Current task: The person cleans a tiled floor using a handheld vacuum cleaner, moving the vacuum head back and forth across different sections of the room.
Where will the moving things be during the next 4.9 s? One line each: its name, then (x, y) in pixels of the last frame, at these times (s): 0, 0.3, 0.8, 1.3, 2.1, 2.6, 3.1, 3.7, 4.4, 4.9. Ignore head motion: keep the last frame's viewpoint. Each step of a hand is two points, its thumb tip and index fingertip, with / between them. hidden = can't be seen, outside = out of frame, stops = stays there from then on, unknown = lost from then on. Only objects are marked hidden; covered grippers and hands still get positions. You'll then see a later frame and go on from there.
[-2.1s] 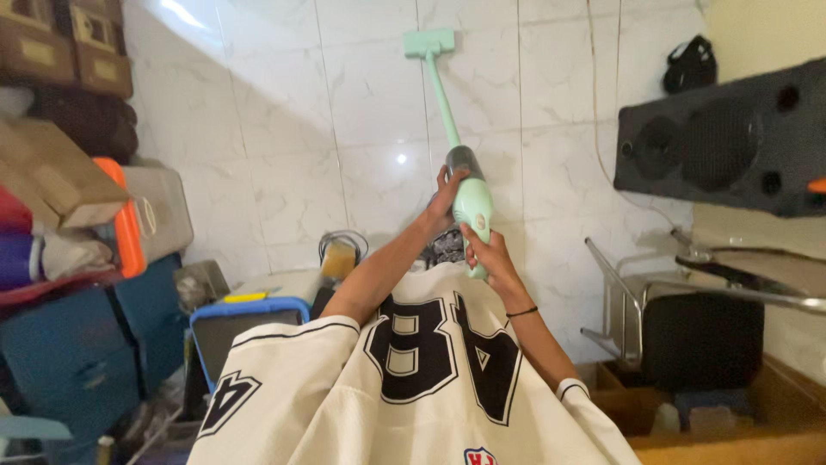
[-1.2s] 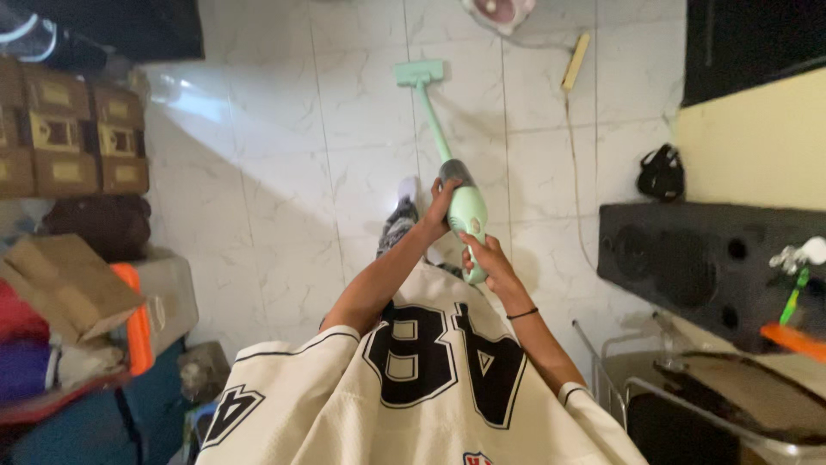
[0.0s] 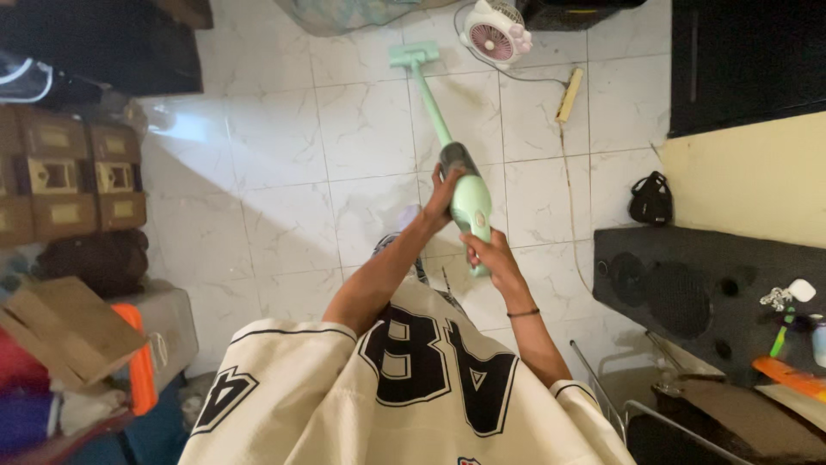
mint green stick vacuum cleaner: (458, 160) (465, 265) (465, 387) (457, 435) outside (453, 428) (414, 374) (403, 320) (406, 251) (396, 169)
left hand: (462, 170)/(437, 165) (469, 274)/(445, 254) (469, 397)/(448, 365) (461, 446)/(441, 414) outside/(456, 437) (456, 433)/(437, 407) (417, 377)/(401, 354) (404, 324)/(391, 304) (408, 252)/(394, 242) (398, 175)/(384, 174)
right hand: (462, 237)/(466, 238) (471, 349)/(474, 348) outside outside outside outside (418, 442)/(422, 447) (403, 381)/(406, 386) (406, 306)/(409, 315) (395, 221)/(398, 233)

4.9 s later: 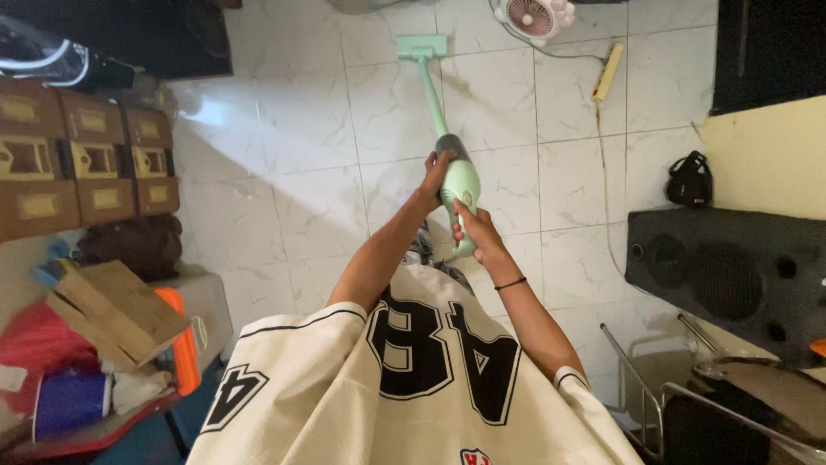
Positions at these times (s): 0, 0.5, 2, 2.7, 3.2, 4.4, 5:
mint green stick vacuum cleaner: (452, 147) (442, 84) (428, 364) (453, 419) (456, 443) (396, 372) (391, 337)
left hand: (454, 154)/(433, 153) (443, 92)/(425, 99) (428, 375)/(415, 348) (453, 429)/(437, 396) (456, 451)/(440, 419) (397, 378)/(387, 353) (390, 344)/(382, 322)
right hand: (455, 200)/(456, 213) (442, 133)/(443, 147) (422, 450)/(426, 451) outside outside (403, 436)/(397, 446) (397, 396)/(390, 407)

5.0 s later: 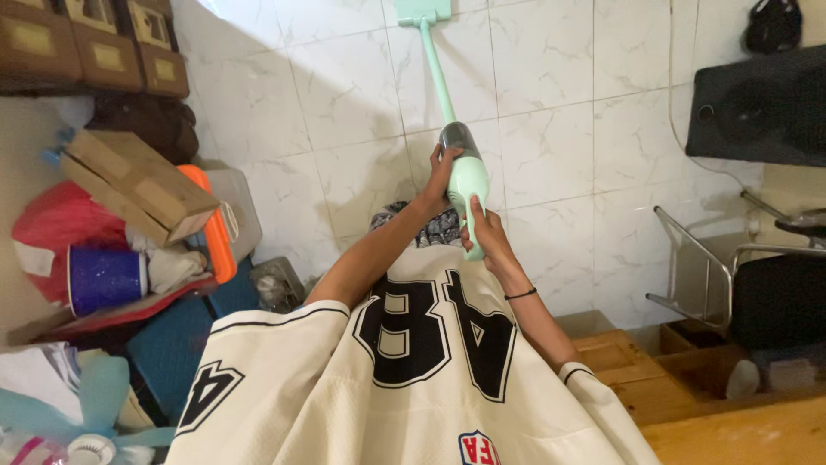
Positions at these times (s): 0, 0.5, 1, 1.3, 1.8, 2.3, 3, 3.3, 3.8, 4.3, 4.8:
mint green stick vacuum cleaner: (460, 141) (466, 91) (462, 31) outside outside outside outside (342, 11) (328, 24) (347, 126) (342, 213)
left hand: (458, 151)/(440, 146) (465, 105)/(445, 107) (461, 47)/(441, 56) outside/(429, 6) outside outside outside (345, 30)/(336, 37) (334, 38)/(323, 45) (353, 140)/(343, 136) (345, 228)/(339, 214)
right hand: (475, 196)/(463, 218) (487, 145)/(474, 170) (483, 80)/(471, 112) (466, 16)/(455, 55) outside outside (356, 39)/(362, 57) (340, 90)/(353, 112) (330, 109)/(337, 128) (349, 208)/(355, 223) (340, 293)/(346, 308)

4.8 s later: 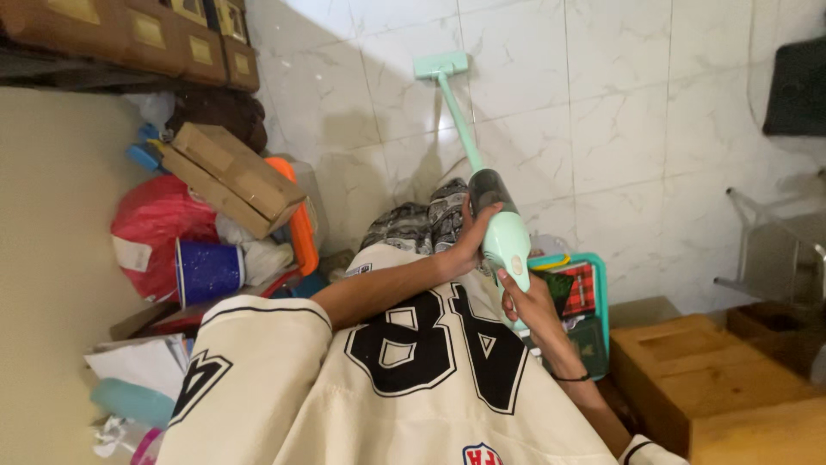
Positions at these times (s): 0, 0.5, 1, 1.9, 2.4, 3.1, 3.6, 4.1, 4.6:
mint green stick vacuum cleaner: (489, 191) (492, 241) (502, 247) (479, 155) (460, 89) (476, 7) outside outside outside
left hand: (497, 206)/(469, 195) (498, 254)/(469, 237) (510, 257)/(479, 242) (484, 167)/(466, 147) (466, 101)/(448, 88) (484, 14)/(462, 8) outside outside outside
right hand: (500, 272)/(501, 288) (501, 317)/(500, 330) (523, 316)/(518, 329) (491, 218)/(488, 234) (473, 155)/(471, 173) (494, 66)/(490, 91) outside outside outside

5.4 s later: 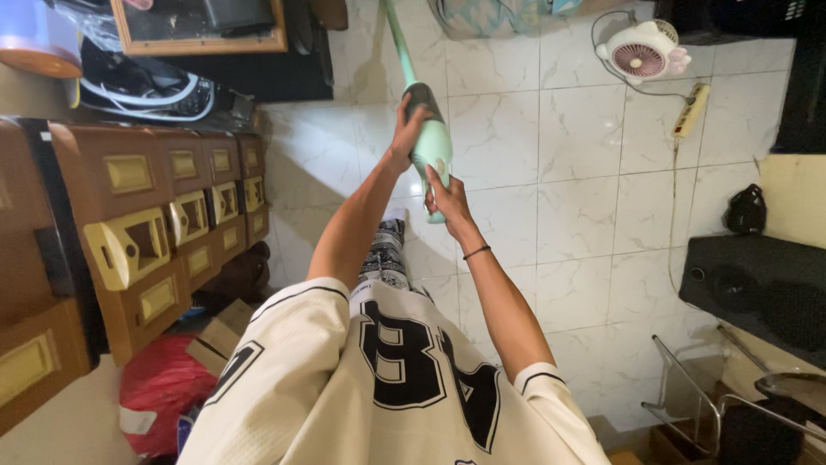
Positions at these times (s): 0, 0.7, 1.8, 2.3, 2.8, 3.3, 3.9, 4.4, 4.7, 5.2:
mint green stick vacuum cleaner: (422, 103) (398, 120) (408, 189) (412, 232) (419, 283) (419, 318) (414, 368) (424, 405) (443, 427) (471, 458)
left hand: (428, 112)/(410, 95) (401, 129)/(387, 116) (398, 187)/(397, 174) (402, 227)/(400, 213) (411, 275)/(408, 259) (413, 309)/(409, 292) (408, 360)/(405, 342) (418, 396)/(414, 376) (437, 416)/(429, 396) (470, 434)/(454, 420)
right hand: (428, 168)/(428, 185) (399, 190)/(405, 200) (405, 256)/(410, 261) (409, 296)/(416, 302) (416, 346)/(423, 352) (418, 383)/(425, 386) (411, 434)/(417, 440) outside outside outside

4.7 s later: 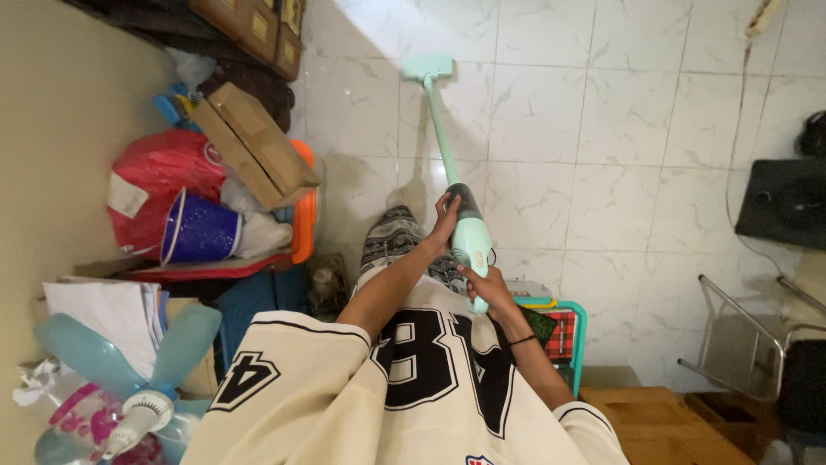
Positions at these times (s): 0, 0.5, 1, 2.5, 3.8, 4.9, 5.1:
mint green stick vacuum cleaner: (463, 201) (490, 255) (477, 277) (406, 173) (387, 66) (414, 74) (384, 164)
left hand: (457, 199)/(448, 195) (490, 239)/(471, 244) (477, 262)/(459, 268) (405, 147)/(413, 167) (387, 52)/(393, 80) (411, 46)/(425, 69) (416, 66)/(426, 87)
right hand: (459, 269)/(468, 279) (499, 335)/(507, 343) (493, 352)/(498, 371) (393, 232)/(399, 253) (367, 109)/(372, 131) (386, 135)/(389, 152) (393, 160)/(396, 176)

